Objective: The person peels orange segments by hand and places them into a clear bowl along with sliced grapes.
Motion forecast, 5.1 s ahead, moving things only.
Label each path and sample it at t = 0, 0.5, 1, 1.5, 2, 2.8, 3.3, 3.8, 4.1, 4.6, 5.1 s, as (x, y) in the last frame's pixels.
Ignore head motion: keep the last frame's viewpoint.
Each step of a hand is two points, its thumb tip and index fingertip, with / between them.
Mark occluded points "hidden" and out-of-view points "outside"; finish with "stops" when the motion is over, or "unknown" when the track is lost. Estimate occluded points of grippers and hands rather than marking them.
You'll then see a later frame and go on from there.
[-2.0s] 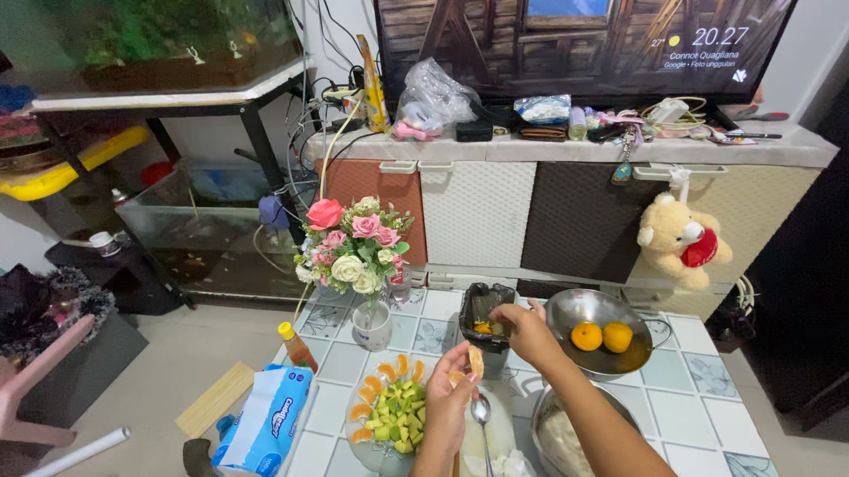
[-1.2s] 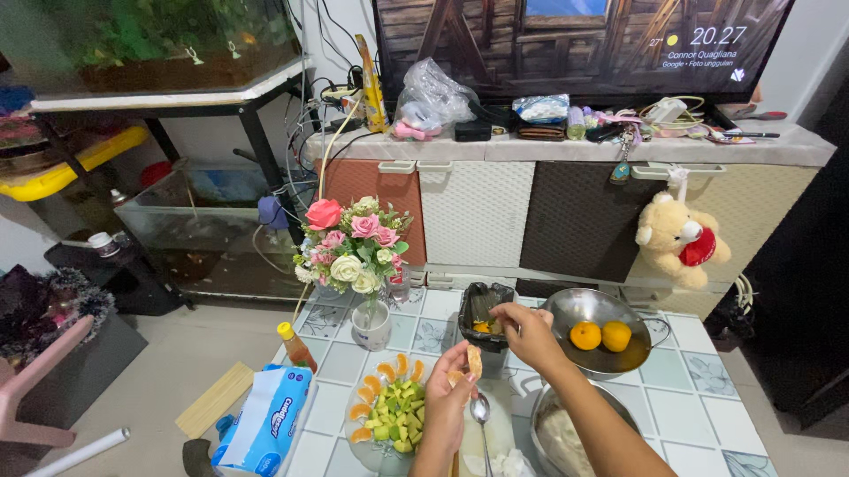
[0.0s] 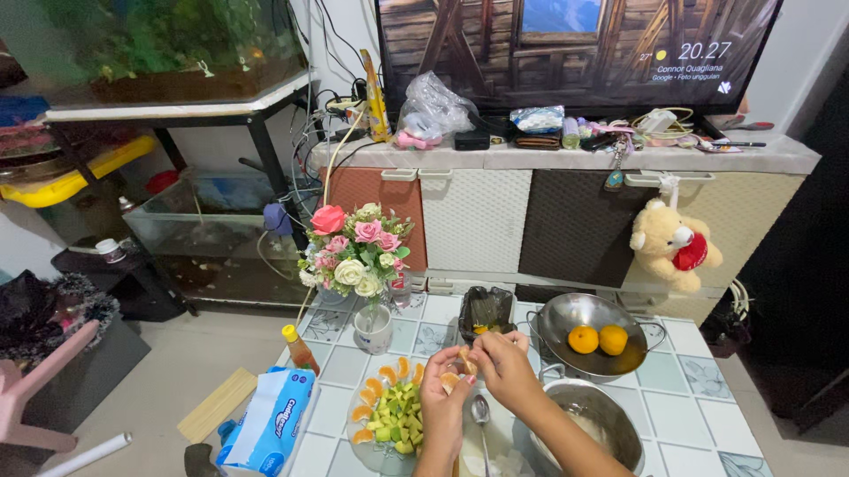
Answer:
peeled orange segment: (448, 380) (449, 379) (464, 397) (463, 394) (448, 380) stops
left hand: (473, 379)/(459, 350) (471, 377)/(461, 347) (470, 373)/(472, 351) (475, 372)/(477, 352) (468, 369)/(465, 354) (473, 370)/(466, 363) stops
right hand: (475, 353)/(477, 355) (487, 344)/(488, 351) (484, 359)/(479, 351) (491, 358)/(493, 358) (488, 352)/(492, 356) (488, 373)/(489, 371) stops

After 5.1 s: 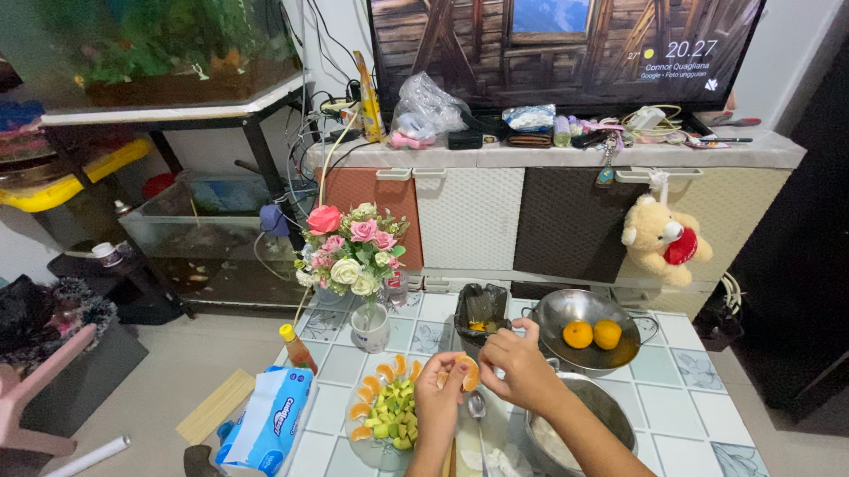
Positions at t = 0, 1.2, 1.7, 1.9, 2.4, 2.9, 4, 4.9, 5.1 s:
right hand: (481, 367)/(487, 369) (489, 362)/(492, 362) (491, 369)/(485, 370) (480, 371)/(485, 369) (480, 361)/(490, 360) (470, 372)/(470, 368) (473, 365)/(473, 362) (467, 365)/(466, 355) (467, 363)/(471, 360)

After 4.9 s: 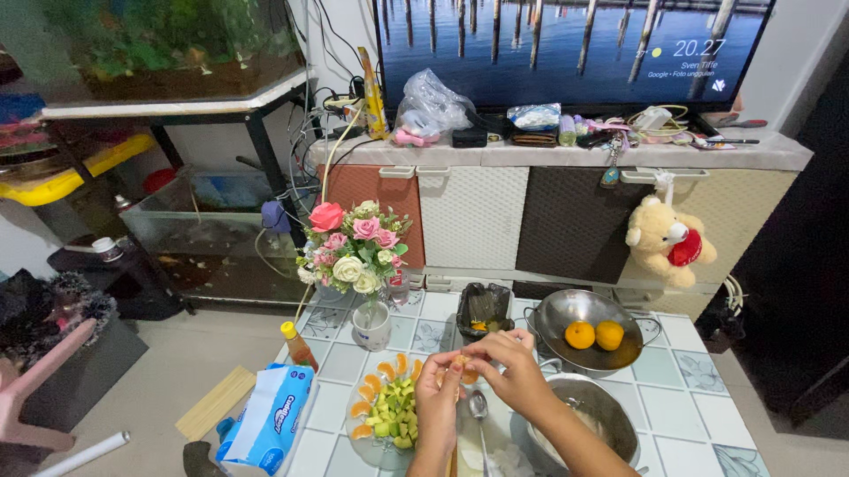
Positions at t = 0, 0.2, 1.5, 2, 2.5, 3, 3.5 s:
peeled orange segment: (466, 367) (468, 368) (449, 366) (444, 364) (430, 381) (417, 421) (417, 445)
peeled orange segment: hidden hidden (441, 386) (436, 389) (419, 410) (395, 428) (381, 447)
left hand: (458, 362)/(461, 357) (461, 364)/(463, 359) (437, 360)/(437, 348) (429, 362)/(431, 353) (412, 384)/(414, 377) (399, 420)/(387, 412) (389, 451)/(380, 435)
right hand: (470, 366)/(470, 355) (471, 363)/(475, 361) (486, 312)/(482, 307) (466, 337)/(465, 326) (438, 392)/(439, 374) (423, 437)/(426, 420) (417, 460)/(418, 442)

